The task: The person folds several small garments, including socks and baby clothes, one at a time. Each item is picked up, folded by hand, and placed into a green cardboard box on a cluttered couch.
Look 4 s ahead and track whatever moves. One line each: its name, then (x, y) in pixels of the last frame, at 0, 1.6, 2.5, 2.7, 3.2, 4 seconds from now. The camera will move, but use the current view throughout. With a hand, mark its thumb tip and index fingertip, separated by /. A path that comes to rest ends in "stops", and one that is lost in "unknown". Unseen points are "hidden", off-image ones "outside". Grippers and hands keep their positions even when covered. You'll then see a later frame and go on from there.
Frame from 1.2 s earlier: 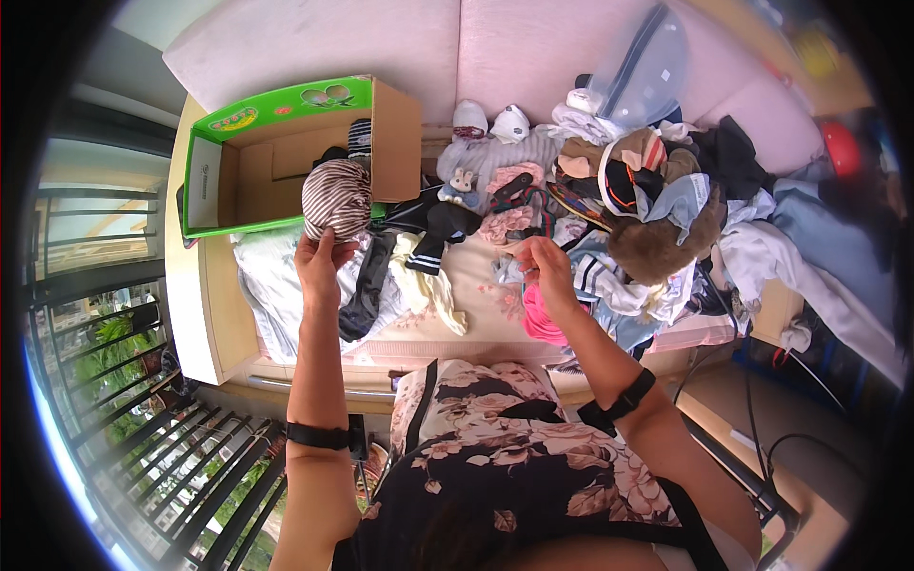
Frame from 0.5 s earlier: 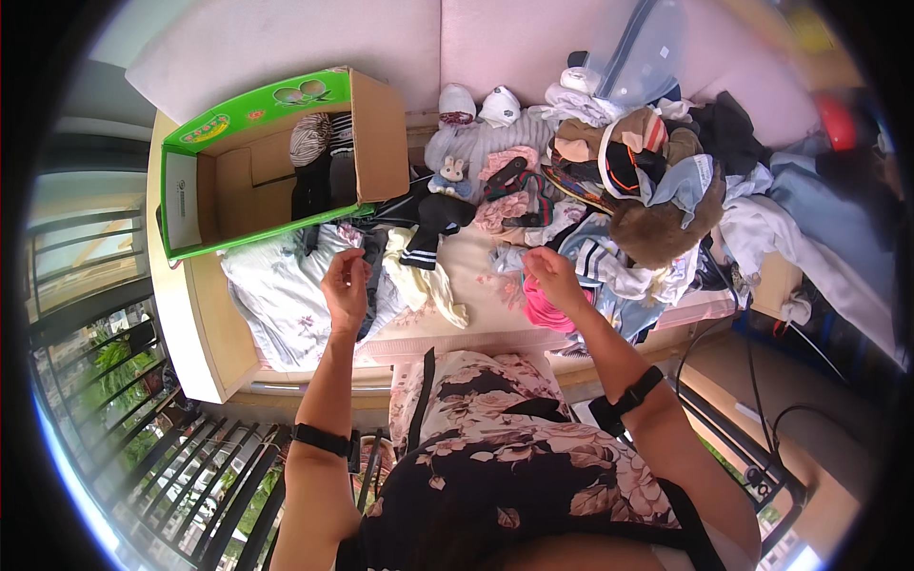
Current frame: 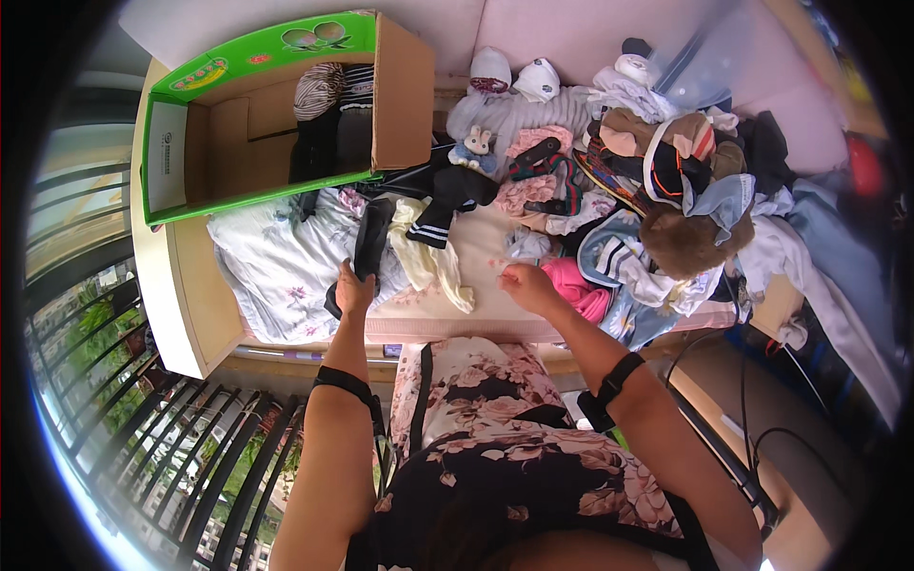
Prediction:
black sock with white cuff stripes: (448, 201) (470, 272) (580, 357) stops
light gray sock: (527, 244) (519, 247) (597, 283) (587, 280) (590, 263) (588, 274)
left hand: (369, 275)/(352, 262) (440, 257)/(441, 248) (530, 232)/(544, 228) (558, 271)/(561, 237) (551, 254)/(536, 235) (547, 253)/(551, 237)
right hand: (498, 280)/(505, 283) (526, 262)/(529, 241) (581, 279)/(577, 238) (576, 269)/(569, 228) (574, 254)/(576, 231) (579, 246)/(568, 238)

